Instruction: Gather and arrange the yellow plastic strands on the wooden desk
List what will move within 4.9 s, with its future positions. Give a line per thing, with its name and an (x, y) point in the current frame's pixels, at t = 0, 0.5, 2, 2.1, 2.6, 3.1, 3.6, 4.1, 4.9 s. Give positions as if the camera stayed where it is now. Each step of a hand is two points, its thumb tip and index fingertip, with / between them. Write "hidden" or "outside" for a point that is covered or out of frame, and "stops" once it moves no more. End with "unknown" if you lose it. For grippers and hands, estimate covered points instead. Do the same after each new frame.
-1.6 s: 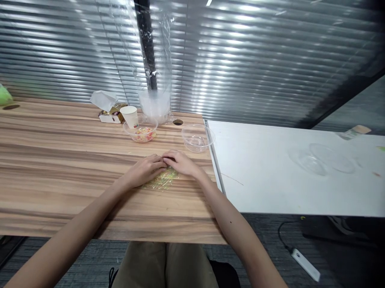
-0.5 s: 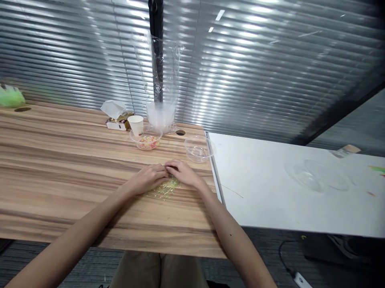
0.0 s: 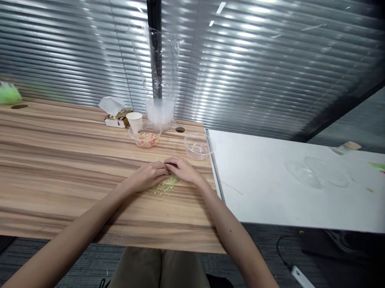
left hand: (169, 176)/(170, 176) (169, 176)/(171, 176) (168, 176)/(172, 173) (168, 176)/(172, 174) (169, 176)/(172, 174) (169, 176)/(173, 173) (169, 176)/(173, 173) (168, 175)/(171, 175) (162, 168)/(161, 171)

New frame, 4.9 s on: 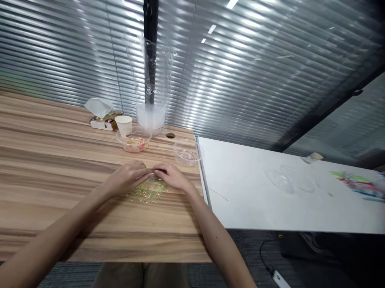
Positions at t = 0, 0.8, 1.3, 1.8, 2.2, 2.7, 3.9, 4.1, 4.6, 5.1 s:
left hand: (150, 174)/(149, 177) (139, 168)/(149, 163) (136, 166)/(149, 158) (137, 168)/(150, 166) (139, 170)/(153, 170) (145, 173)/(153, 174) (148, 178)/(151, 181) (149, 180)/(152, 183) (146, 174)/(158, 164) (137, 166)/(149, 166)
right hand: (155, 171)/(149, 172) (160, 163)/(155, 163) (161, 163)/(155, 164) (159, 167)/(153, 168) stops

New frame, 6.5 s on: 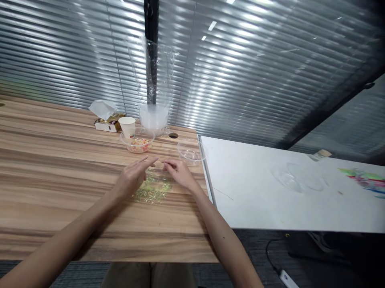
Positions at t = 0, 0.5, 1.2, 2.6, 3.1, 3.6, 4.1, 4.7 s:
left hand: (142, 169)/(158, 158) (144, 171)/(161, 170) (147, 172)/(161, 174) (150, 179)/(161, 183) (154, 180)/(163, 182) stops
right hand: (165, 165)/(159, 166) (164, 166)/(159, 167) (163, 167)/(157, 170) (161, 172)/(155, 171) (161, 174)/(154, 173) stops

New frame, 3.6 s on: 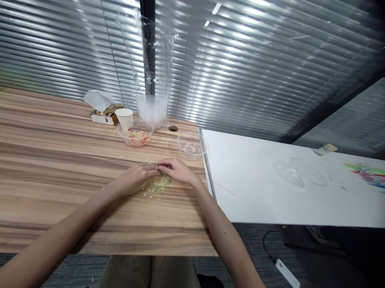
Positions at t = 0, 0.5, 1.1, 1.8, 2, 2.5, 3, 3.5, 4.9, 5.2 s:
left hand: (153, 174)/(163, 175) (152, 174)/(163, 175) (153, 174)/(164, 174) (152, 175)/(165, 173) (152, 174)/(164, 172) (152, 174)/(164, 171) (152, 175)/(162, 177) (151, 173)/(161, 170) (158, 177)/(157, 180) (158, 177)/(158, 179)

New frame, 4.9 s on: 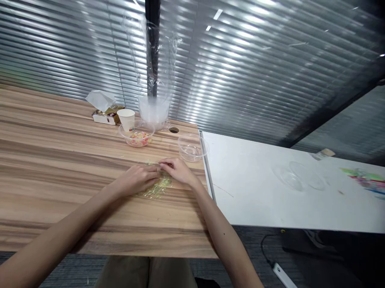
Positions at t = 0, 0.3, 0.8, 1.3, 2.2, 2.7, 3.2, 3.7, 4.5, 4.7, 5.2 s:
left hand: (159, 178)/(158, 180) (159, 178)/(158, 180) (158, 178)/(160, 179) (156, 178)/(162, 175) (157, 178)/(164, 173) (156, 178)/(164, 173) (159, 178)/(162, 178) (150, 164)/(148, 168) (155, 175)/(156, 179) (159, 178)/(158, 184) (145, 165)/(145, 164)

